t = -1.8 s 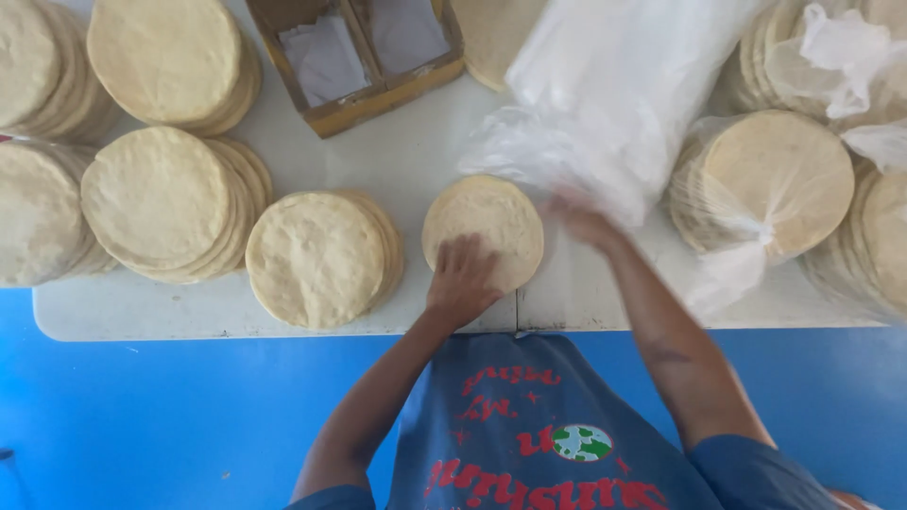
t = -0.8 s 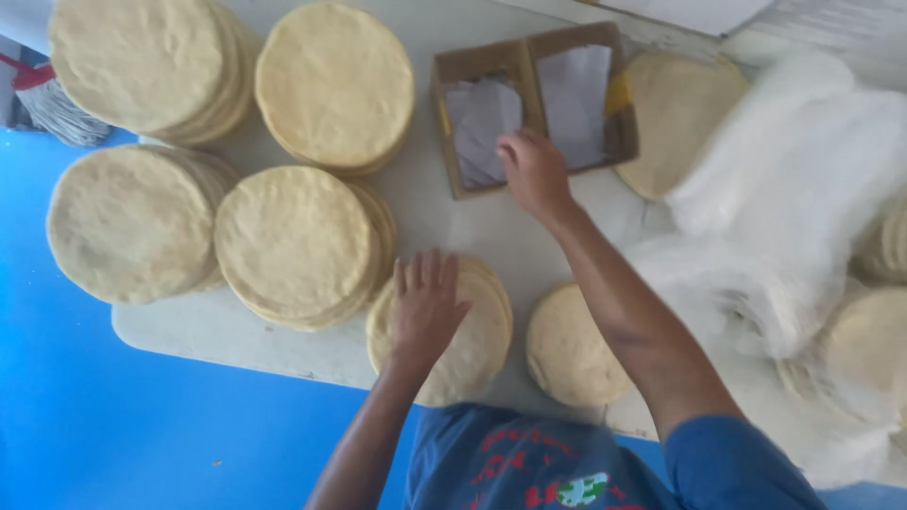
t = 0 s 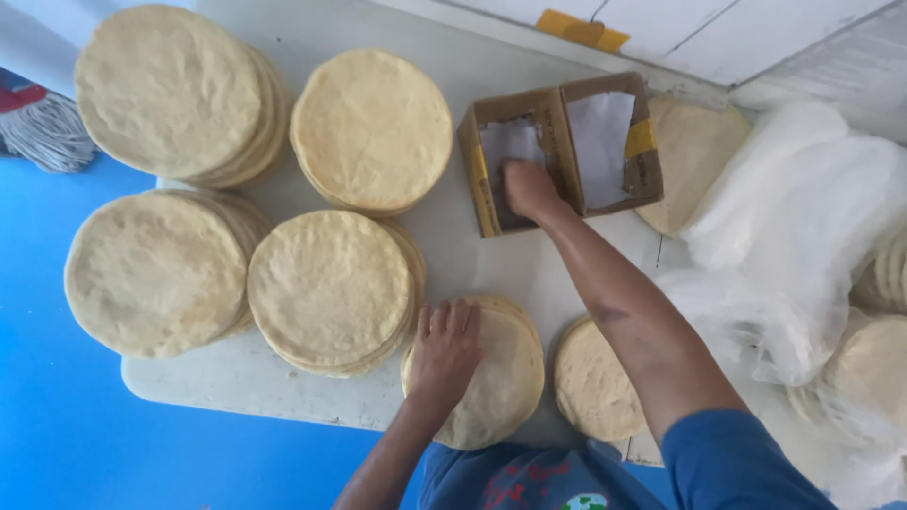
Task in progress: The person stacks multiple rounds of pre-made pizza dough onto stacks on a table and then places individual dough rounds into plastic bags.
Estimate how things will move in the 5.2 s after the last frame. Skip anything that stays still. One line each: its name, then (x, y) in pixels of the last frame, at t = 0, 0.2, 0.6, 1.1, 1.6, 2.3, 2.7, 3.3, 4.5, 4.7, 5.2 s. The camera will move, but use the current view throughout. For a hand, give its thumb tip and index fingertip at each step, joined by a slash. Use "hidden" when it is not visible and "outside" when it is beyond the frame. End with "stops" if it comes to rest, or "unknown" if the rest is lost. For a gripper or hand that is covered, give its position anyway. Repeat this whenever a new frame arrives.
small pizza dough round: (471, 377) (471, 377) (471, 377) (471, 377) (471, 376) (527, 369) (673, 371) (591, 354) (597, 369) stops
small pizza dough round: hidden hidden hidden hidden hidden hidden (459, 359) (459, 359) (457, 365) (470, 373) (630, 368)
white paper separator: hidden hidden hidden (511, 143) (503, 151) (636, 280) (593, 386) hidden hidden hidden hidden
white paper separator: hidden hidden hidden hidden hidden hidden hidden hidden (533, 146) (608, 264) (605, 386)
left hand: (481, 354)/(473, 306) (481, 353)/(475, 306) (478, 350)/(474, 302) (476, 347)/(465, 299) (479, 339)/(469, 318) (513, 354)/(510, 316) (651, 437)/(686, 414) (550, 330)/(539, 307) (456, 334)/(443, 309) (466, 349)/(457, 322) (640, 425)/(666, 401)
right hand: (513, 180)/(505, 178) (514, 185)/(509, 173) (520, 170)/(507, 164) (502, 167)/(500, 165) (504, 160)/(522, 163) (633, 334)/(639, 334) (616, 394)/(617, 371) (623, 371)/(640, 360) (549, 171)/(556, 166) (589, 302)/(589, 283) (639, 390)/(630, 377)

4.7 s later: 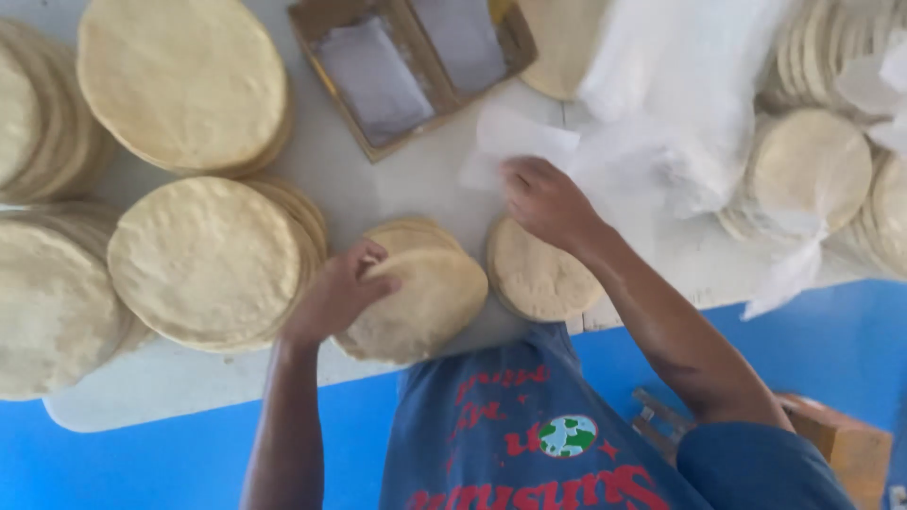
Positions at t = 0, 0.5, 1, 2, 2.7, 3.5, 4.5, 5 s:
small pizza dough round: (411, 302) (555, 246) (555, 247) (558, 265) (558, 265) hidden hidden hidden
small pizza dough round: hidden (397, 294) (397, 294) (397, 294) (420, 302) (551, 264) stops
white paper separator: (520, 149) (564, 276) hidden hidden hidden hidden hidden hidden
white paper separator: hidden hidden hidden (370, 55) (495, 83) hidden hidden hidden
white paper separator: hidden hidden hidden hidden hidden hidden (360, 62) (531, 148)
left hand: (395, 280)/(382, 257) (579, 299)/(597, 267) (532, 258)/(507, 217) (379, 268)/(363, 233) (419, 287)/(412, 259) (531, 240)/(490, 204) (374, 281)/(347, 235) (386, 268)/(372, 245)
right hand: (513, 195)/(507, 176) (597, 269)/(587, 260) (607, 254)/(624, 235) (372, 84)/(367, 80) (506, 115)/(505, 111) (621, 256)/(624, 240) (364, 85)/(359, 86) (550, 183)/(546, 173)

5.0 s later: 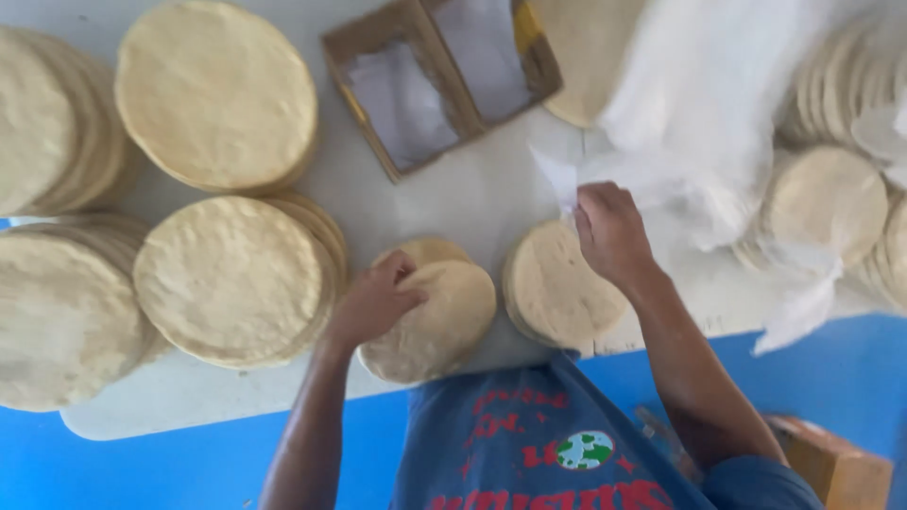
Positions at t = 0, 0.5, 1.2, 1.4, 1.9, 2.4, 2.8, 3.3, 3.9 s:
small pizza dough round: (427, 319) (589, 280) (583, 283) (576, 283) (576, 283) (576, 283) (576, 283) hidden hidden
small pizza dough round: hidden (421, 311) (421, 311) (421, 311) (421, 311) (430, 296) (571, 276) (564, 282) (558, 279)
white paper separator: hidden hidden hidden hidden (420, 94) (574, 266) (573, 282) hidden hidden
left hand: (421, 292)/(407, 269) (608, 355)/(635, 318) (511, 266)/(485, 234) (432, 270)/(401, 233) (411, 303)/(387, 266) (423, 273)/(396, 239) (572, 344)/(585, 336) (587, 324)/(580, 277) (406, 283)/(387, 253)
right hand: (579, 211)/(576, 202) (644, 279)/(635, 270) (596, 232)/(607, 218) (439, 118)/(445, 97) (428, 112)/(435, 102) (565, 306)/(572, 276) (606, 291)/(611, 268) (596, 282)/(629, 257) (367, 122)/(372, 119)

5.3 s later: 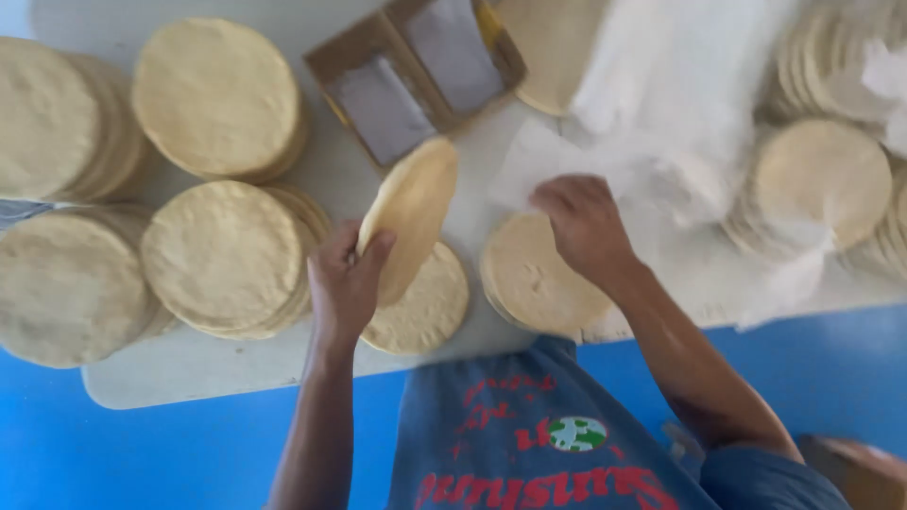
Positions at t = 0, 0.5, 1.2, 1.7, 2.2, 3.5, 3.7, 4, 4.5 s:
small pizza dough round: (408, 220) (558, 281) (548, 282) (548, 282) (548, 282) hidden hidden hidden hidden
small pizza dough round: (412, 296) (412, 296) (412, 296) (398, 316) (378, 330) (550, 266) (553, 270) (542, 273) (542, 273)
left hand: (390, 231)/(384, 223) (584, 365)/(586, 318) (416, 278)/(388, 241) (401, 289)/(380, 270) (374, 314)/(362, 308) (519, 270)/(483, 247) (515, 280)/(475, 249) (396, 277)/(364, 244) (381, 295)/(359, 262)
right hand: (553, 212)/(538, 202) (655, 275)/(651, 264) (491, 169)/(489, 161) (385, 137)/(384, 137) (375, 99)/(379, 104) (591, 270)/(612, 251) (596, 268)/(626, 247) (432, 164)/(429, 147) (360, 128)/(358, 129)

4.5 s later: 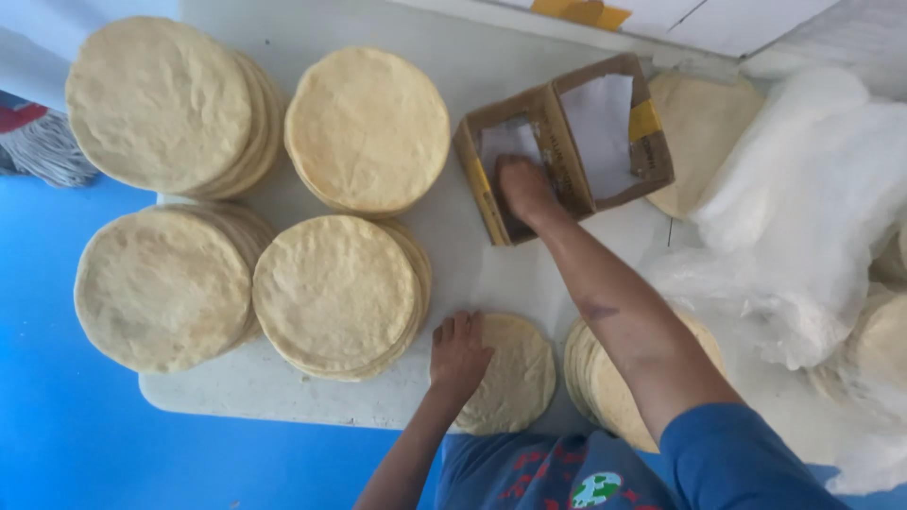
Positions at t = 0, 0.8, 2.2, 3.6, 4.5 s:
small pizza dough round: (493, 373) (535, 354) (605, 342) hidden hidden
stack of small pizza dough rounds: hidden hidden (624, 352) (680, 411) (700, 394)
white paper separator: (509, 150) (666, 271) hidden hidden hidden
left hand: (491, 348)/(477, 310) (526, 354)/(516, 341) (556, 322)/(562, 313) (629, 373)/(641, 360) (685, 436)/(626, 338)
right hand: (507, 175)/(501, 172) (677, 277)/(682, 269) (651, 360)/(663, 336) (700, 370)/(660, 349) (689, 328)/(649, 296)

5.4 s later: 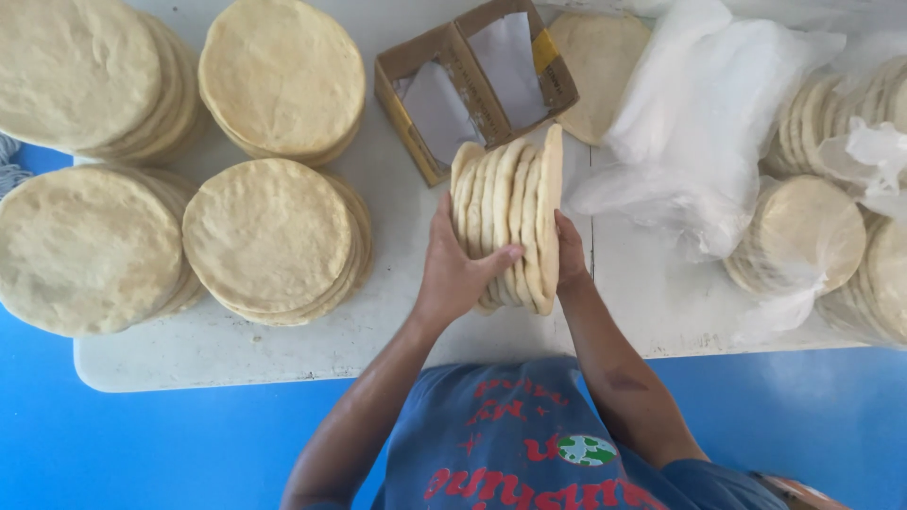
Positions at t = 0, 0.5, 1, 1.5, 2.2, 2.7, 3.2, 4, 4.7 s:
stack of small pizza dough rounds: (506, 224) (551, 244) (544, 277) (551, 280) stops
clear plastic bag: hidden hidden hidden (685, 158) (633, 211) (630, 290) (639, 301) (521, 248) (530, 147)
left hand: (521, 248)/(450, 188) (452, 245)/(447, 242) (464, 281)/(473, 276) (563, 299)/(554, 247) (646, 291)/(645, 261) (653, 291)/(647, 290) (626, 266)/(617, 254) (431, 232)/(437, 220) (386, 155)/(384, 170)
right hand: (555, 212)/(521, 202) (590, 273)/(584, 262) (554, 234)/(548, 222) (671, 155)/(683, 132) (617, 236)/(608, 238) (626, 297)/(624, 276) (648, 267)/(627, 266) (609, 226)/(609, 212) (656, 114)/(660, 116)

